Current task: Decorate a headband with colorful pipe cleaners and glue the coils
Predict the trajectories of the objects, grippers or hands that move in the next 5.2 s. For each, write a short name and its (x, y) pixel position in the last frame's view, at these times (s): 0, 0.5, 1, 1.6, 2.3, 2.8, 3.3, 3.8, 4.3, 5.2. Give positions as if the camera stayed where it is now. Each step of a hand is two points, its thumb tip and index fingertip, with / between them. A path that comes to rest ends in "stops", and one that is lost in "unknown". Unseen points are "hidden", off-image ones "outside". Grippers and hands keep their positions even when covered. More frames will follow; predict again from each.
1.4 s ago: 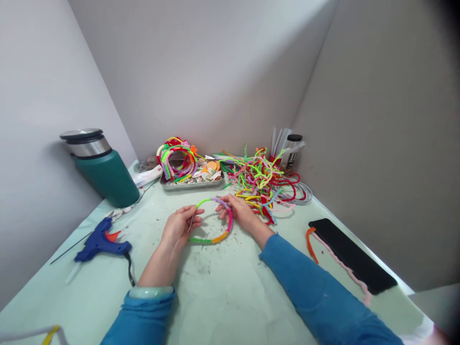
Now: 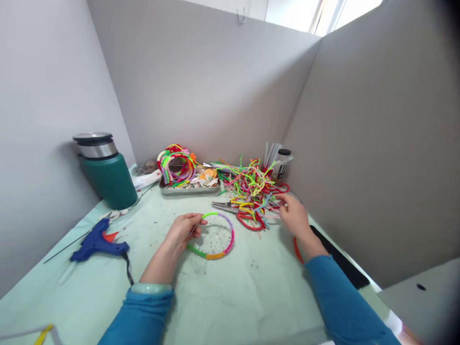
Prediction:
short pale pink pipe cleaner: (273, 220) (267, 202) (226, 196) (198, 213) (201, 212) (192, 217) (188, 222) (197, 214) stops
long pale pink pipe cleaner: hidden hidden hidden hidden hidden hidden hidden hidden (240, 148) (176, 204)
left hand: (204, 216)/(203, 216) (207, 218)/(206, 221) (212, 213)/(213, 211) (180, 202)/(183, 202) (177, 203)/(181, 201) (175, 204)/(179, 203) (175, 199)/(176, 198) (183, 204)/(182, 201) (194, 205)/(194, 203) (168, 201)/(170, 199)
right hand: (282, 207)/(274, 197) (273, 200)/(277, 207) (229, 198)/(229, 210) (209, 221)/(211, 225) (218, 215)/(217, 217) (258, 190)/(255, 192) (267, 193)/(265, 197) (253, 170)/(254, 169) (253, 148)/(251, 151) (224, 205)/(222, 207)

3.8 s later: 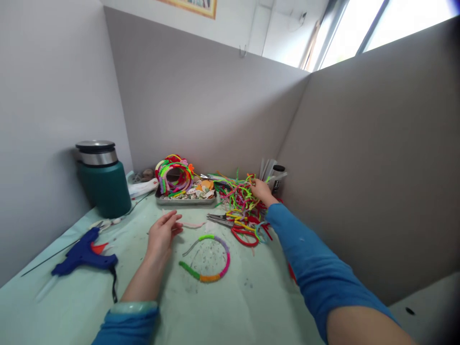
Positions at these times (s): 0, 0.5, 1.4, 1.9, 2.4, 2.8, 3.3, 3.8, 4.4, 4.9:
long pale pink pipe cleaner: hidden (237, 163) (171, 215) (180, 210) (198, 216) (191, 219) (190, 220) (192, 208) (172, 219) (167, 215)
left hand: (178, 216)/(177, 212) (189, 217)/(190, 215) (164, 212)/(166, 210) (158, 212)/(160, 209) (185, 214)/(188, 214) (165, 211)/(167, 209) (162, 212)/(164, 221) (164, 206)/(169, 206) (196, 218)/(198, 225) (196, 220)/(197, 229)
right hand: (249, 183)/(250, 183) (249, 163)/(247, 166) (219, 218)/(217, 220) (242, 204)/(244, 196) (214, 212)/(207, 216) (217, 213)/(213, 219) (227, 209)/(222, 212) (227, 207)/(222, 207) (211, 219)/(209, 219) (212, 221)/(210, 225)

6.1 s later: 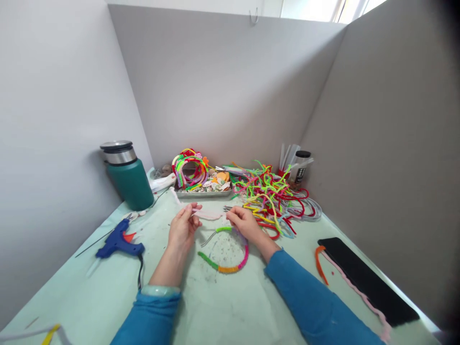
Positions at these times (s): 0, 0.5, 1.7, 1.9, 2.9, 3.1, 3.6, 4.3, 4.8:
long pale pink pipe cleaner: (203, 213) (207, 209) (215, 206) (219, 203) (238, 207) (240, 209) (242, 205) (244, 203) (252, 202)
left hand: (193, 206)/(196, 204) (186, 204)/(186, 201) (174, 206)/(178, 204) (178, 206)/(181, 202) (219, 216)/(220, 220) (223, 219)/(223, 224) (218, 227)/(222, 233) (220, 222)/(223, 229) (215, 223)/(216, 228)
right hand: (228, 214)/(231, 221) (237, 208)/(240, 215) (256, 201)/(255, 206) (259, 194)/(255, 198) (224, 214)/(222, 212) (225, 216)/(221, 217) (225, 215)/(225, 221) (225, 212)/(227, 220) (237, 203)/(235, 209)

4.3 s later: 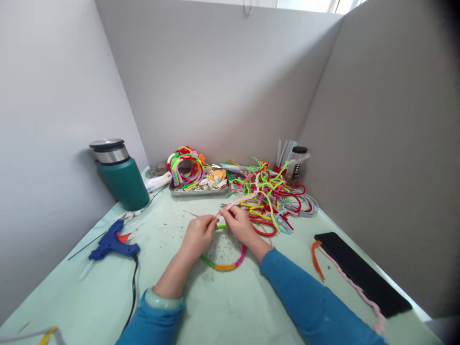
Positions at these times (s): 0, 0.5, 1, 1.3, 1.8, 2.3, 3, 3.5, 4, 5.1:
multicolored pipe-cleaner-wrapped headband: (243, 256) (243, 256) (243, 256) (243, 256) (243, 256) (243, 256) (243, 256) (243, 256) (243, 256) (227, 251)
long pale pink pipe cleaner: (240, 200) (248, 199) (251, 195) (223, 213) (183, 220) (178, 239) (178, 242) (174, 243) (171, 243) (170, 246)
left hand: (216, 220)/(219, 227) (211, 221)/(213, 226) (176, 209)/(177, 210) (174, 205)/(165, 195) (211, 219)/(212, 220) (214, 219)/(214, 214) (215, 219)/(213, 221) (214, 220)/(213, 221) (208, 216)/(208, 218) (212, 213)/(211, 211)
right hand: (222, 210)/(224, 218) (234, 200)/(232, 206) (245, 194)/(242, 197) (228, 204)/(226, 206) (228, 205)/(223, 207) (220, 212)/(219, 215) (223, 207)/(223, 209) (263, 194)/(271, 193) (246, 205)/(242, 204) (217, 218)/(218, 220)

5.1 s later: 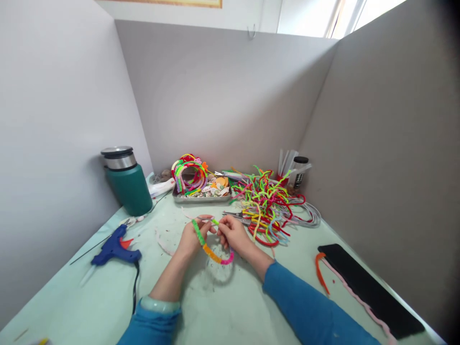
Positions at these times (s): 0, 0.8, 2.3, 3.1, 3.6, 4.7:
multicolored pipe-cleaner-wrapped headband: (228, 261) (221, 266) (221, 268) (221, 271) (223, 271) (226, 273)
left hand: (214, 221)/(213, 218) (216, 221)/(216, 222) (216, 222)/(216, 224) (219, 220)/(217, 236) stops
right hand: (219, 226)/(219, 228) (221, 224)/(216, 218) (222, 225)/(215, 222) (223, 227)/(215, 226) (222, 227)/(217, 226) (221, 226)/(218, 228)

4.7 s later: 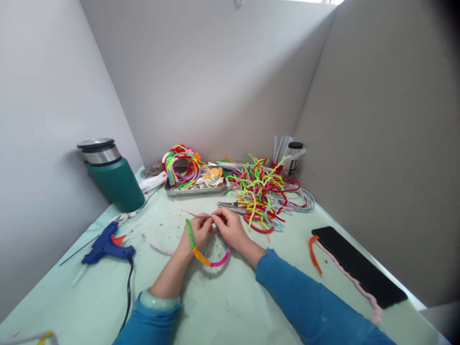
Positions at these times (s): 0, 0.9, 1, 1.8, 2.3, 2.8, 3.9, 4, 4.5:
long pale pink pipe cleaner: (168, 253) (210, 222) (210, 226) (171, 239) (178, 223) (175, 217) (189, 202) (186, 204) (177, 208)
left hand: (213, 219)/(215, 228) (199, 209)/(204, 212) (200, 207)/(208, 216) (207, 220)/(206, 222) (207, 219)/(209, 220) (209, 217)/(212, 217) (208, 219)/(208, 217) (210, 221)/(212, 220) (208, 222)/(210, 222)
right hand: (215, 217)/(213, 219) (224, 211)/(222, 214) (224, 211)/(222, 214) (223, 213)/(222, 214) (224, 212)/(222, 214) (224, 212)/(222, 214) (219, 216)/(218, 218) stops

